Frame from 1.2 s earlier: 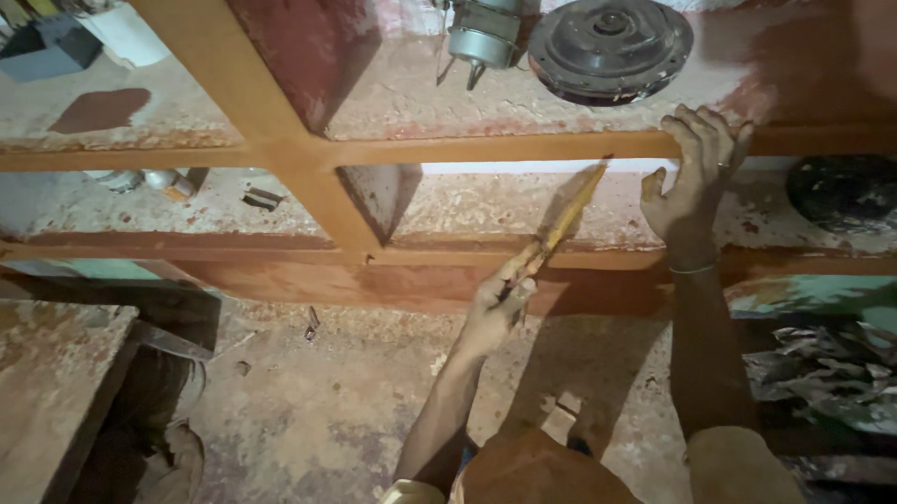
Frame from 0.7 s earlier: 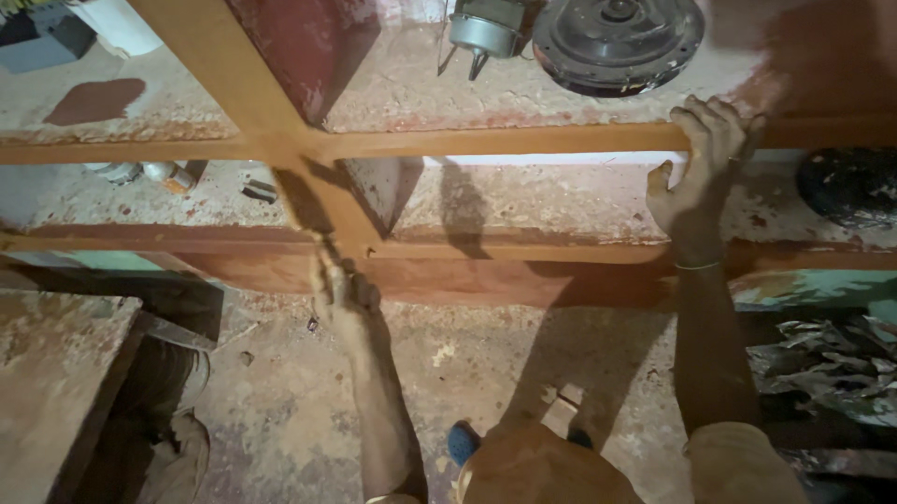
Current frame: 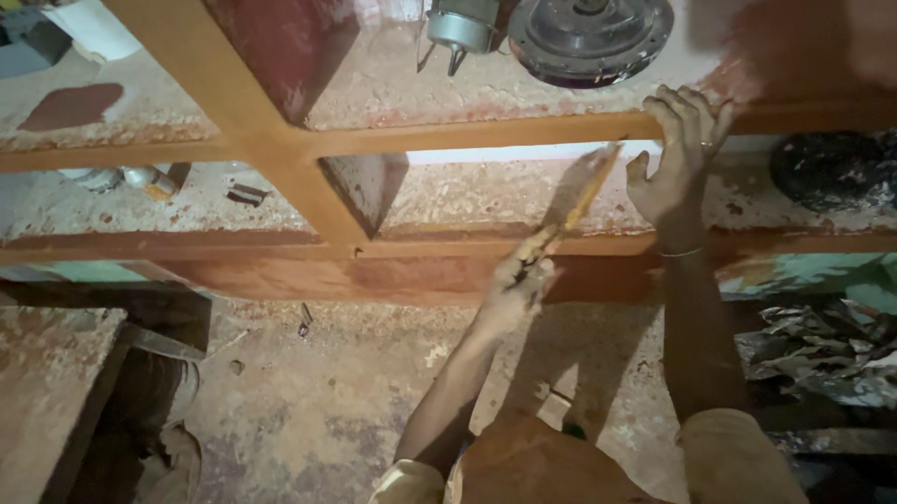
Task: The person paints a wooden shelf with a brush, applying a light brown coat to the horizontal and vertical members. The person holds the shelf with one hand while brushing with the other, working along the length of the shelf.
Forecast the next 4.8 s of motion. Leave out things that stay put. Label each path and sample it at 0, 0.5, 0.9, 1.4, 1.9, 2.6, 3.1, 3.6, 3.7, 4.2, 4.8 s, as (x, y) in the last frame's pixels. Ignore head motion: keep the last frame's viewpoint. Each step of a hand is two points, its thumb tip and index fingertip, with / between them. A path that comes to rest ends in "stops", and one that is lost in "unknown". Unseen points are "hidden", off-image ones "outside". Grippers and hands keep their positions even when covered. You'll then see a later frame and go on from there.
wooden-handled paintbrush: (573, 218) (355, 217) (451, 203) (575, 211) (362, 223) (537, 205) (411, 218) (565, 212) (599, 210) (431, 212) (715, 209)
left hand: (546, 263)/(547, 222) (382, 246)/(365, 220) (462, 244)/(453, 220) (553, 262)/(554, 230) (413, 255)/(380, 236) (531, 255)/(528, 223) (442, 265)/(417, 242) (515, 276)/(523, 243) (493, 250)/(488, 211) (396, 136)/(386, 93) (414, 137)/(379, 92)
right hand: (647, 152)/(647, 108) (643, 157)/(644, 107) (642, 159)/(643, 109) (640, 163)/(641, 111) (643, 162)/(646, 111) (647, 161)/(649, 110) (616, 174)/(647, 129) (536, 258)/(540, 234) (570, 249)/(572, 225) (457, 254)/(450, 235) (673, 245)/(677, 234)

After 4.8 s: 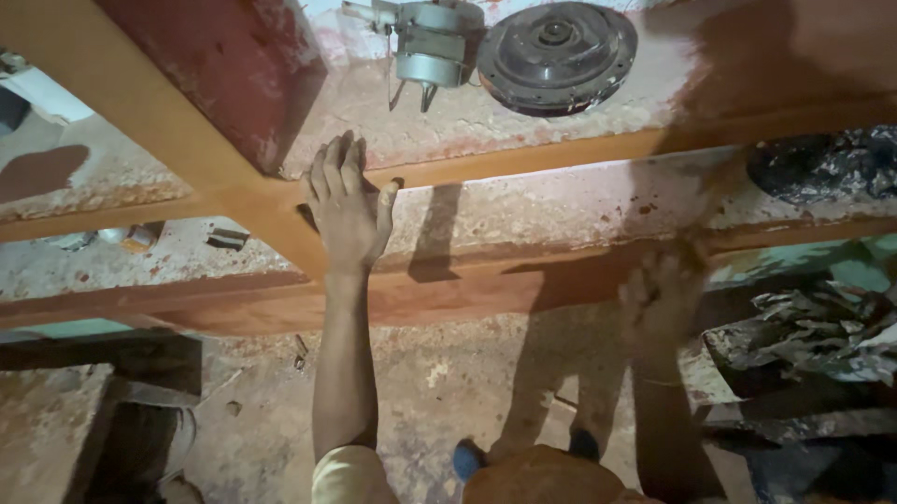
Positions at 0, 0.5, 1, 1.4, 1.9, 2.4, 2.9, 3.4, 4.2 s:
wooden-handled paintbrush: (698, 224) (401, 254) (639, 227) (528, 224) (730, 227) (575, 233) outside (645, 226) (760, 207)
left hand: (396, 182)/(357, 141) (381, 192)/(358, 140) (395, 188)/(371, 142) (402, 181)/(359, 129) (515, 191)/(480, 128) (536, 174)/(500, 123) (532, 167)/(485, 125) (526, 165)/(485, 125) (580, 155)/(521, 110)
right hand: (662, 262)/(664, 250) (428, 287)/(422, 260) (647, 260)/(614, 266) (547, 262)/(532, 259) (741, 252)/(720, 235) (607, 272)/(591, 270) outside/(889, 233) (690, 265)/(670, 266) (785, 262)/(787, 237)

